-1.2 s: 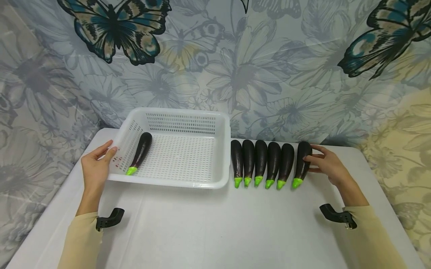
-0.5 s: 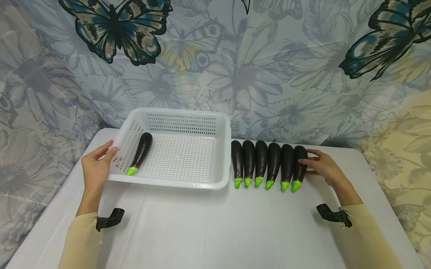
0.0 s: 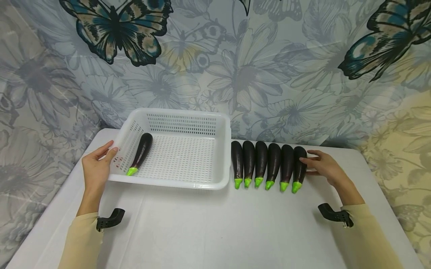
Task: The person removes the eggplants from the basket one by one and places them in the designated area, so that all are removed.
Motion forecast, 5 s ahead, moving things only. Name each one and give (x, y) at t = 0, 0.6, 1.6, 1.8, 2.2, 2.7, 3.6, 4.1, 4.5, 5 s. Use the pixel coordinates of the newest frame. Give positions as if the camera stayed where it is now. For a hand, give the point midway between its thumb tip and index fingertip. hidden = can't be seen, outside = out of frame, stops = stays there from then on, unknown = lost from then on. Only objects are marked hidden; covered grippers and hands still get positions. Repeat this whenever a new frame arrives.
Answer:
right hand: (312, 154) (315, 142) (291, 125) (283, 124) (271, 121) (257, 118) (228, 118) (207, 121) (196, 124) (179, 133)

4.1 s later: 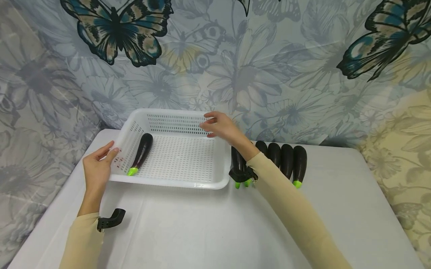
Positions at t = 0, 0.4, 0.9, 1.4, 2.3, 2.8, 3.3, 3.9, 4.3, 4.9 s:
dark purple eggplant with green stem: (142, 153) (142, 153) (142, 153) (142, 153) (145, 149) (148, 140) (167, 134) (187, 132) (211, 137) (242, 146)
right hand: (207, 121) (196, 124) (179, 133) (153, 141) (151, 140) (152, 133) (171, 123) (193, 117) (218, 121) (251, 129)

